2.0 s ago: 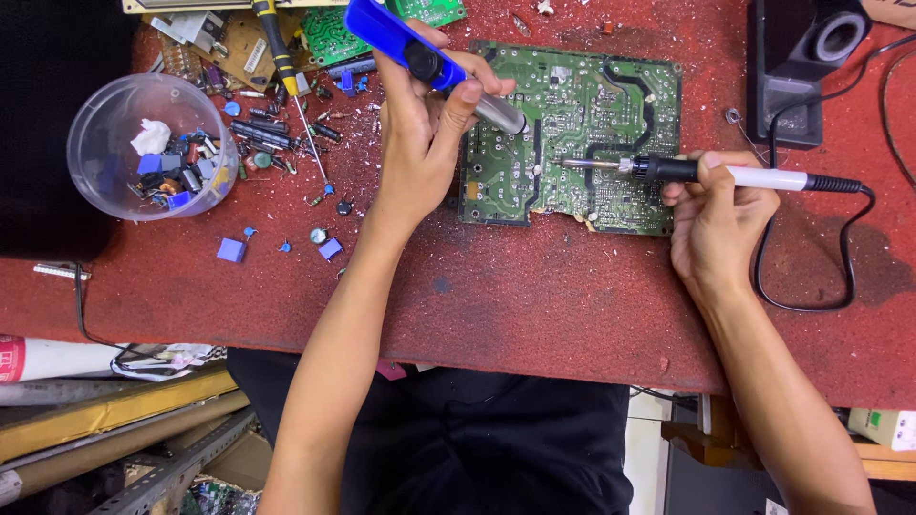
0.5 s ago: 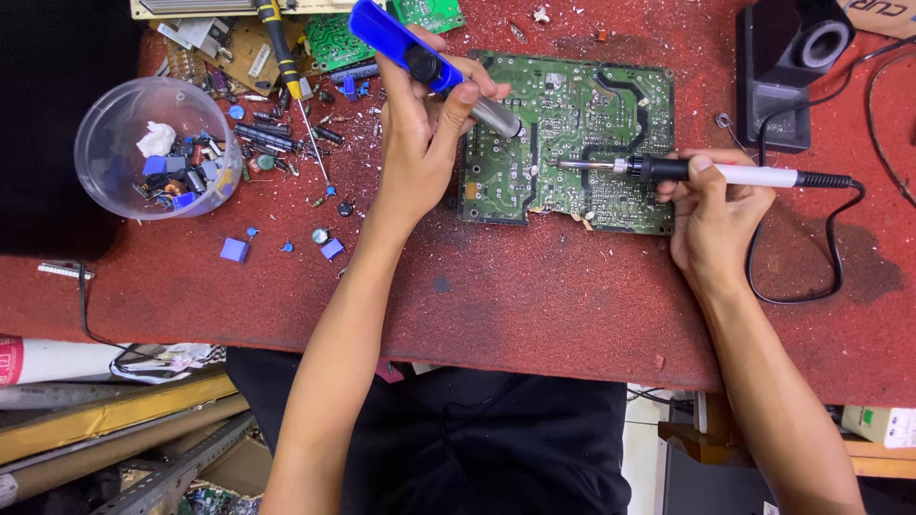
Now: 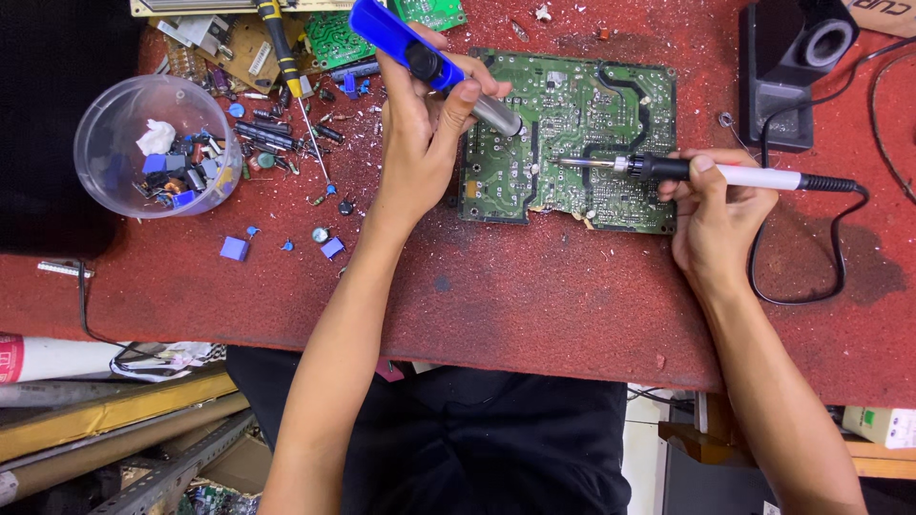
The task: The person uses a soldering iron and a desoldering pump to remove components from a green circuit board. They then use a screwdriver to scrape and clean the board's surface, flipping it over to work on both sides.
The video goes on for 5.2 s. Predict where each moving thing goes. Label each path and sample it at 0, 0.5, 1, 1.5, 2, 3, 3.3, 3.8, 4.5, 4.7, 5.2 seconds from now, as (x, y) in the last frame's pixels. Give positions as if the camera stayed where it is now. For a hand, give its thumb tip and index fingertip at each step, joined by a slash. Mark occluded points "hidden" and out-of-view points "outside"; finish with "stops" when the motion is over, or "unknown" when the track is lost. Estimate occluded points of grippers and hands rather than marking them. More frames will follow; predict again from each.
blue and silver desoldering pump: (441, 73) (440, 74) (440, 73) (445, 79) (463, 83) stops
left hand: (467, 80)/(443, 39) (467, 81)/(439, 37) (465, 81)/(438, 35) (472, 93)/(451, 52) (484, 93)/(470, 59) stops

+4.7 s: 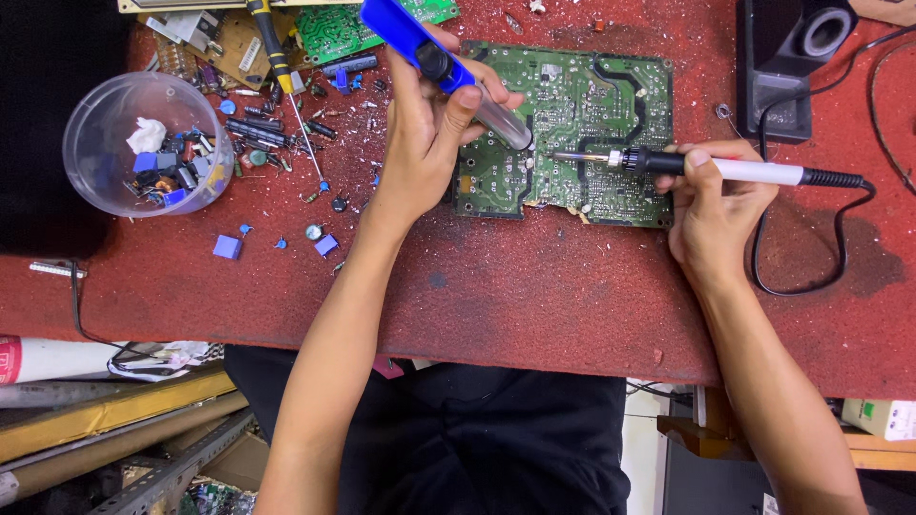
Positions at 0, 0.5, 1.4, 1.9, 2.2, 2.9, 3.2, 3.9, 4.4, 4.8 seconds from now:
soldering iron with white and black handle: (687, 164) (684, 173) (689, 165) (687, 164) (686, 163) (687, 164) (686, 164) (687, 129) (688, 138) (702, 134)
blue and silver desoldering pump: (449, 73) (448, 74) (448, 73) (448, 72) (447, 71) (447, 72) (449, 71) (450, 70) (454, 73) (466, 82)
left hand: (469, 85)/(455, 50) (469, 85)/(455, 53) (468, 83)/(454, 50) (468, 83)/(454, 47) (469, 84)/(455, 49) (469, 84)/(455, 49) (471, 83)/(455, 48) (474, 82)/(456, 51) (477, 84)/(460, 51) (486, 97)/(472, 60)
right hand: (697, 151)/(695, 156) (691, 162)/(691, 165) (691, 152)/(694, 158) (693, 152)/(695, 159) (691, 151)/(693, 158) (692, 152)/(696, 158) (693, 152)/(695, 158) (689, 115)/(687, 123) (691, 126)/(689, 134) (706, 122)/(709, 131)

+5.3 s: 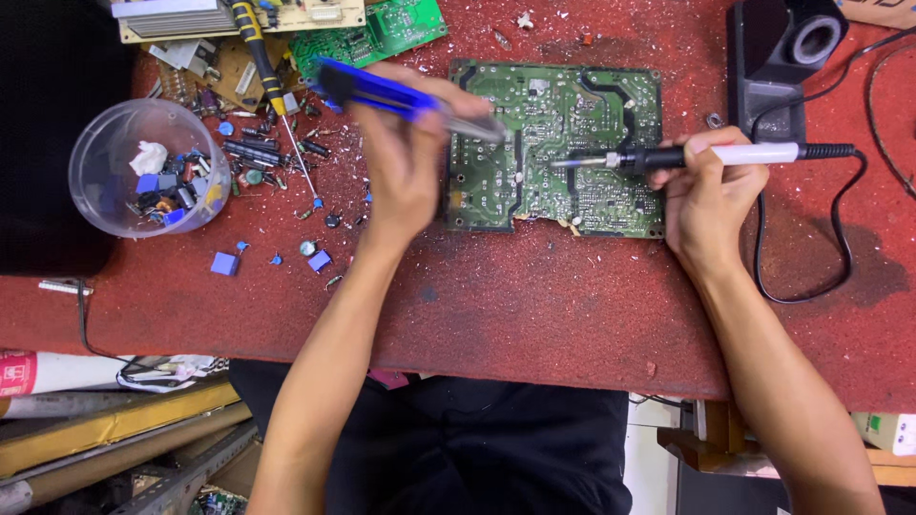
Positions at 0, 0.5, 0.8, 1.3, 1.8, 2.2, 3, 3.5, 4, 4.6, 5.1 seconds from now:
blue and silver desoldering pump: (417, 106) (330, 115) (324, 115) (311, 106) (299, 68) (405, 81) (435, 98) (438, 101) (438, 98) (445, 102) (444, 103)
left hand: (427, 105)/(417, 87) (206, 109)/(322, 120) (195, 110)/(314, 138) (258, 83)/(310, 116) (301, 75)/(283, 24) (416, 95)/(407, 56) (448, 117)/(449, 79) (454, 117)/(455, 81) (451, 115)/(455, 83) (458, 121)/(459, 83) (458, 123)/(459, 78)

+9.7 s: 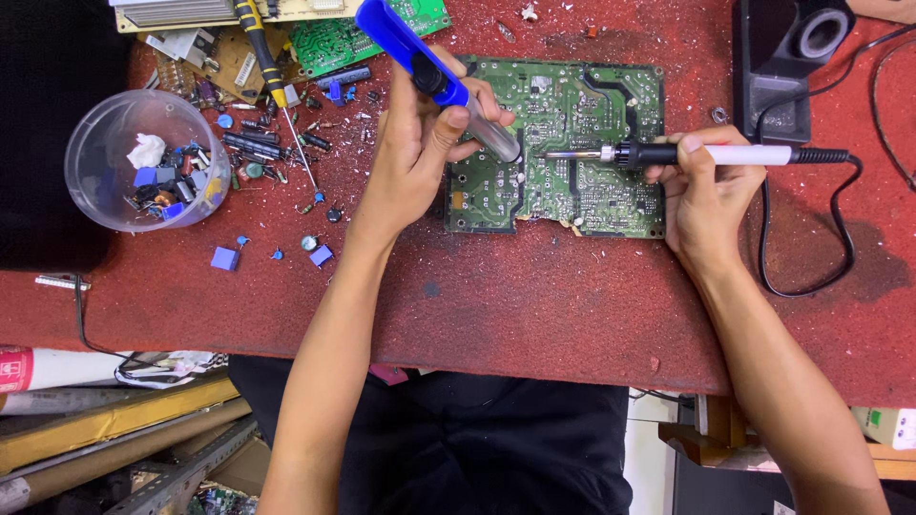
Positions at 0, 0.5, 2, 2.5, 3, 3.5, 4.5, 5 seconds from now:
soldering iron with white and black handle: (680, 154) (683, 154) (845, 89) (832, 104) stops
blue and silver desoldering pump: (445, 87) (446, 89) (158, 110) (114, 137) (150, 138) (298, 135) (326, 139) (326, 139)
yellow and black screwdriver: (278, 92) (278, 92) (278, 92) (278, 92) (277, 75) (490, 82) (599, 233) (609, 226)
left hand: (466, 105)/(460, 70) (465, 105)/(460, 73) (185, 106)/(139, 87) (135, 135)/(69, 142) (172, 145)/(148, 134) (296, 143)/(337, 140) (502, 216)/(454, 139) (529, 245)/(475, 167)
right hand: (685, 140)/(685, 147) (690, 139)/(690, 146) (815, 96)/(877, 80) (432, 176)/(396, 140) (287, 93)/(260, 85) (481, 98)/(456, 70) (616, 265)/(595, 247) (619, 253)/(610, 229)

